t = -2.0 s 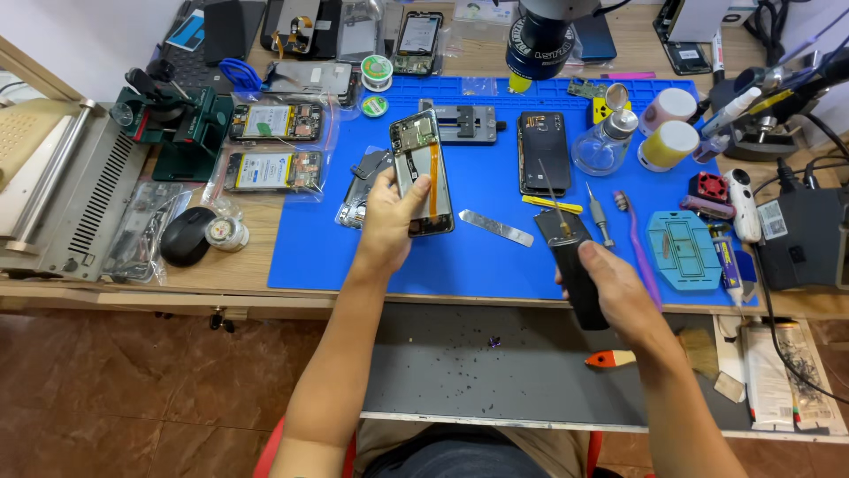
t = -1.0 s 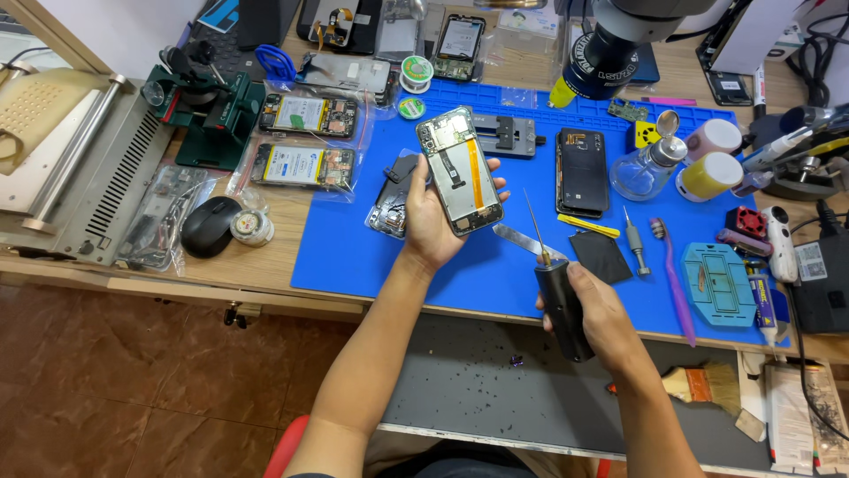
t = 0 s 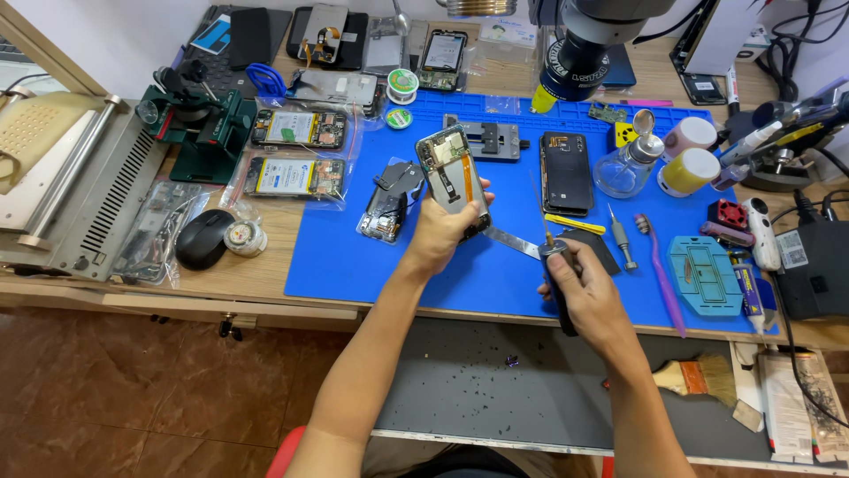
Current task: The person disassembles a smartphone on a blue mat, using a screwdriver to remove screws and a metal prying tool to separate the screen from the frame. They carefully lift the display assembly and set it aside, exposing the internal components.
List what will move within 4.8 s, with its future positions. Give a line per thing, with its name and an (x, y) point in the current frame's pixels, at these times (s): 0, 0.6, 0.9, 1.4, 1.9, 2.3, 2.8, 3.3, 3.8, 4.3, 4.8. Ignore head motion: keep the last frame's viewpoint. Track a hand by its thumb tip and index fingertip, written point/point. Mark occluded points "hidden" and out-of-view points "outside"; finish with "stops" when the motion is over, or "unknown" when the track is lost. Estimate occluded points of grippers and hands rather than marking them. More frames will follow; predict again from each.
opened smartphone frame with orange flex cable: (454, 182) (438, 183) (437, 182) (473, 203) (491, 212) (491, 213) (490, 215) (491, 217) (483, 201) (443, 191) (449, 213)
black electric rotary tool with thin metal rod: (564, 288) (521, 309) (511, 309) (543, 271) (554, 259) (559, 257) (556, 258) (556, 260) (560, 268) (542, 303) (540, 312)
left hand: (486, 200)/(483, 179) (390, 167)/(459, 152) (389, 167)/(454, 152) (452, 175)/(499, 179) (466, 183)/(501, 189) (474, 191)/(504, 193) (479, 198)/(504, 211) (481, 198)/(504, 214) (455, 176)/(496, 177) (365, 182)/(428, 162) (381, 200)/(425, 188)
right hand: (553, 254)/(546, 251) (496, 306)/(505, 283) (488, 307)/(496, 282) (521, 270)/(531, 238) (533, 256)/(548, 223) (537, 252)/(552, 219) (534, 256)/(550, 224) (533, 258)/(550, 226) (538, 265)/(544, 237) (524, 299)/(525, 280) (519, 310)/(522, 292)

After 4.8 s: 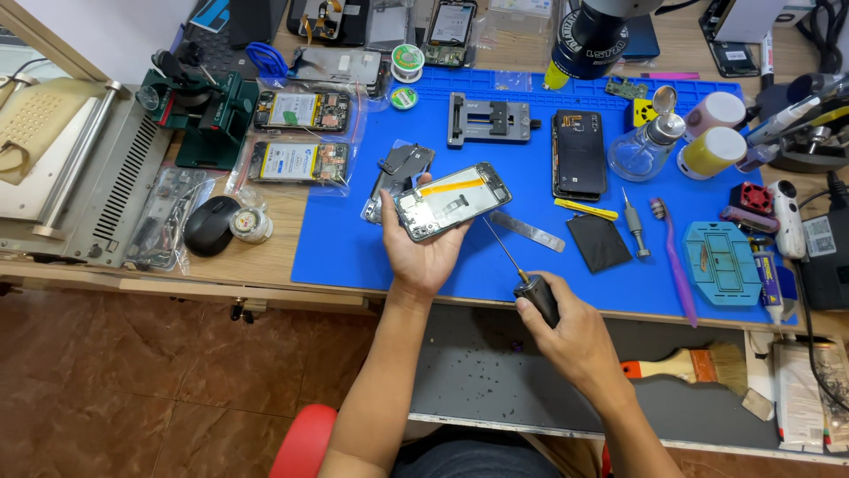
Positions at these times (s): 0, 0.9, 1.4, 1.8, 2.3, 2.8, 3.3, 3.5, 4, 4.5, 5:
opened smartphone frame with orange flex cable: (452, 202) (470, 173) (471, 173) (471, 175) stops
black electric rotary tool with thin metal rod: (544, 304) (541, 277) (540, 275) (538, 274) (538, 276) (538, 274) (539, 274) (536, 273) (536, 275) (559, 262) (574, 254)
left hand: (383, 190)/(427, 176) (406, 172)/(452, 157) stops
right hand: (522, 302)/(526, 283) (517, 276)/(534, 251) (518, 275)/(533, 247) (514, 276)/(531, 249) (513, 277)/(534, 249) (512, 279)/(531, 248) (516, 278)/(534, 247) (511, 278)/(531, 249) (512, 280)/(532, 249) (536, 264)/(554, 235) (551, 254)/(570, 231)

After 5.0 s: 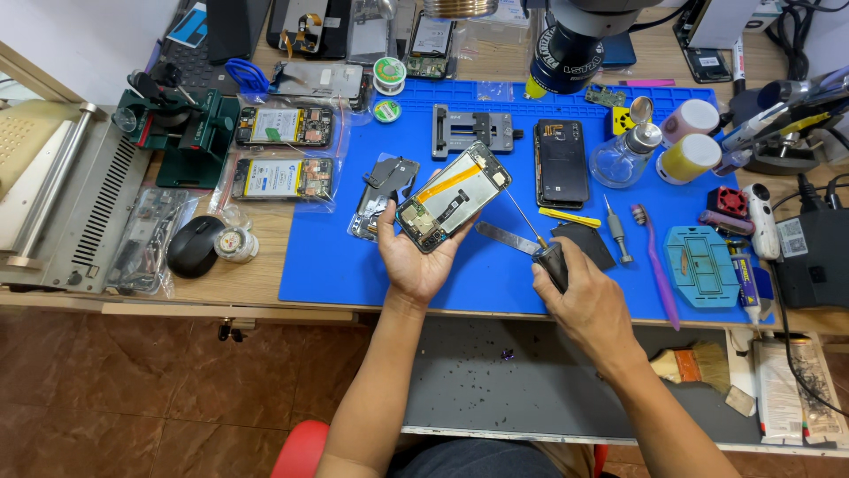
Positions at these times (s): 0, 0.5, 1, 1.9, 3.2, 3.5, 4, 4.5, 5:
opened smartphone frame with orange flex cable: (454, 197) (454, 199) (457, 199) (440, 203) (467, 276) stops
black electric rotary tool with thin metal rod: (557, 270) (554, 276) (557, 278) (601, 274) (712, 278) stops
yellow plastic pry sticks: (569, 216) (569, 216) (569, 216) (569, 216) (531, 265) (501, 273) (495, 275) (482, 263) (508, 265)
left hand: (389, 193)/(434, 179) (390, 194)/(434, 182) (392, 195)/(434, 185) (377, 198)/(417, 185) (455, 249)/(436, 229) (451, 250)/(432, 242) stops
right hand: (536, 267)/(553, 244) (532, 274)/(549, 246) (533, 278)/(550, 247) (584, 284)/(608, 245) (535, 273)/(522, 260) (502, 276)/(494, 268) (495, 276)/(484, 265) (477, 265)/(470, 259) (494, 261)/(485, 250)

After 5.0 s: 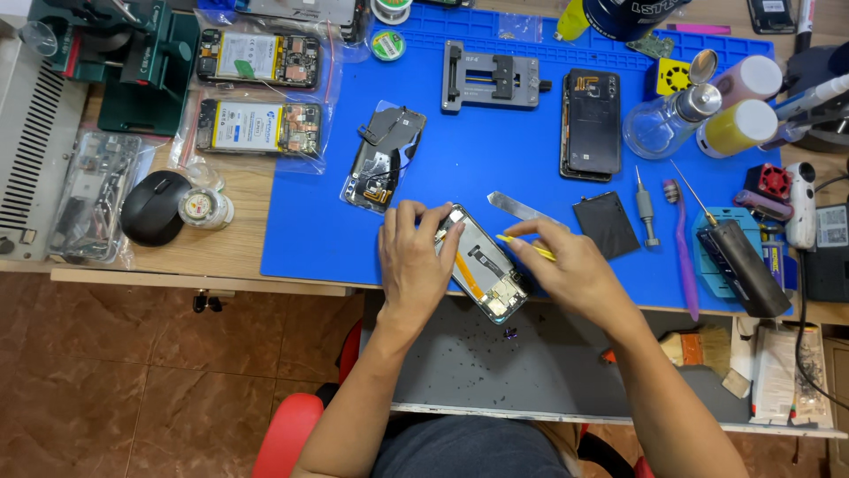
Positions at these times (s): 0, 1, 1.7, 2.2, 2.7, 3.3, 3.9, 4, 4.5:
yellow plastic pry sticks: (528, 247) hidden hidden (548, 198) (591, 185) stops
right hand: (515, 244)/(503, 229) (491, 236)/(476, 225) (485, 233)/(473, 226) (552, 210)/(547, 194) (525, 222)/(521, 202) (520, 228)/(525, 200) (535, 229)/(537, 204) (534, 232)/(537, 205) (539, 218)/(528, 209)

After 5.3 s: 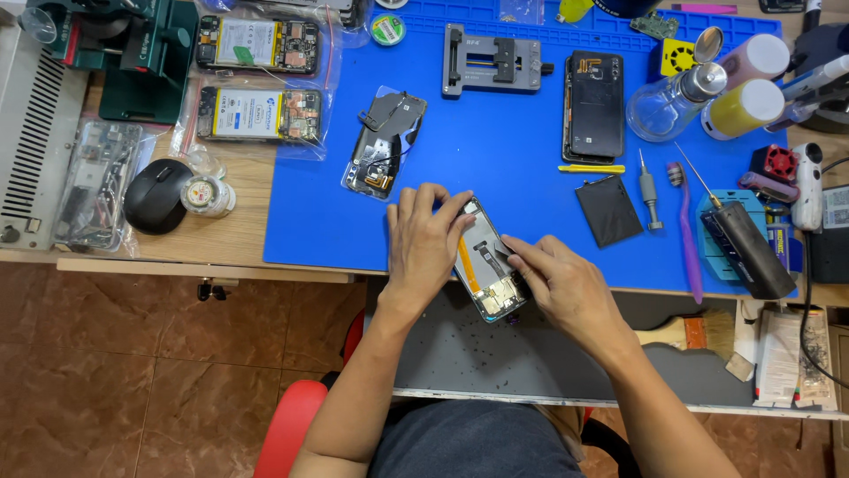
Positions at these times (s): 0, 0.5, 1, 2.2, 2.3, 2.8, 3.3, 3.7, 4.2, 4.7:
flat metal prying blade: (511, 250) (507, 244) (499, 235) (492, 224) (496, 229) (489, 219) (520, 252) (519, 256) (514, 260) (503, 243)
right hand: (514, 261)/(503, 242) (512, 257)/(503, 238) (504, 244)/(495, 228) (498, 231)/(488, 216) (501, 240)/(491, 223) (497, 223)/(485, 212) (529, 253)/(515, 243) (529, 257)/(514, 246) (526, 264)/(511, 252) (509, 251)/(499, 234)

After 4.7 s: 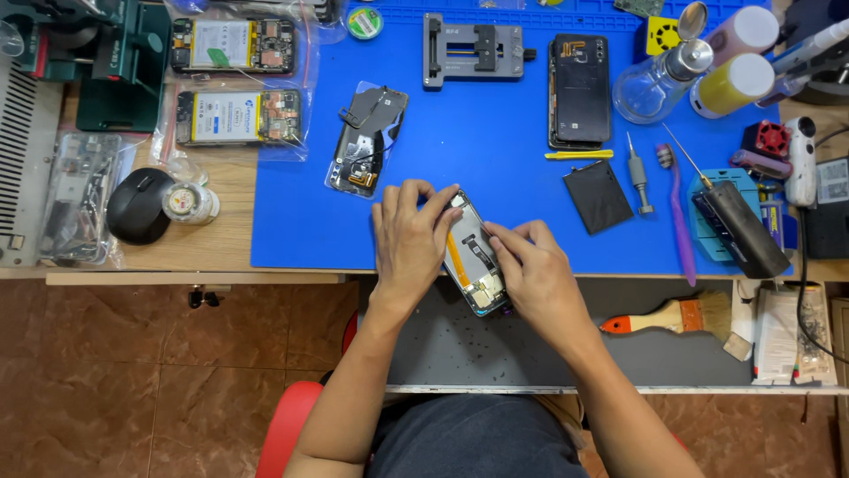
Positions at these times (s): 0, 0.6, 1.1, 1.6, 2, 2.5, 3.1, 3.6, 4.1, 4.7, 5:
opened smartphone frame with orange flex cable: (471, 254) (472, 252) (471, 252) (469, 252) (470, 253) (470, 253) (470, 254) (473, 253) (458, 255) (449, 233) (447, 230)
flat metal prying blade: (490, 236) (492, 238) (473, 211) (475, 217) (468, 206) (470, 208) (468, 204) (465, 200) (519, 187) (505, 214) (507, 218)
left hand: (460, 210)/(456, 193) (461, 209)/(455, 192) (461, 210)/(455, 193) (462, 212)/(449, 193) (463, 211)/(450, 194) (462, 210)/(451, 193) (462, 212)/(450, 195) (461, 211)/(450, 194) (475, 208)/(478, 194) (487, 242)/(456, 185) (488, 235)/(460, 179)
right hand: (496, 243)/(486, 227) (499, 246)/(485, 231) (481, 216)/(469, 203) (482, 227)/(474, 213) (474, 210)/(466, 197) (474, 217)/(468, 202) (472, 209)/(464, 197) (472, 205)/(460, 191) (525, 189)/(508, 175) (518, 220)/(507, 213) (519, 225)/(507, 216)

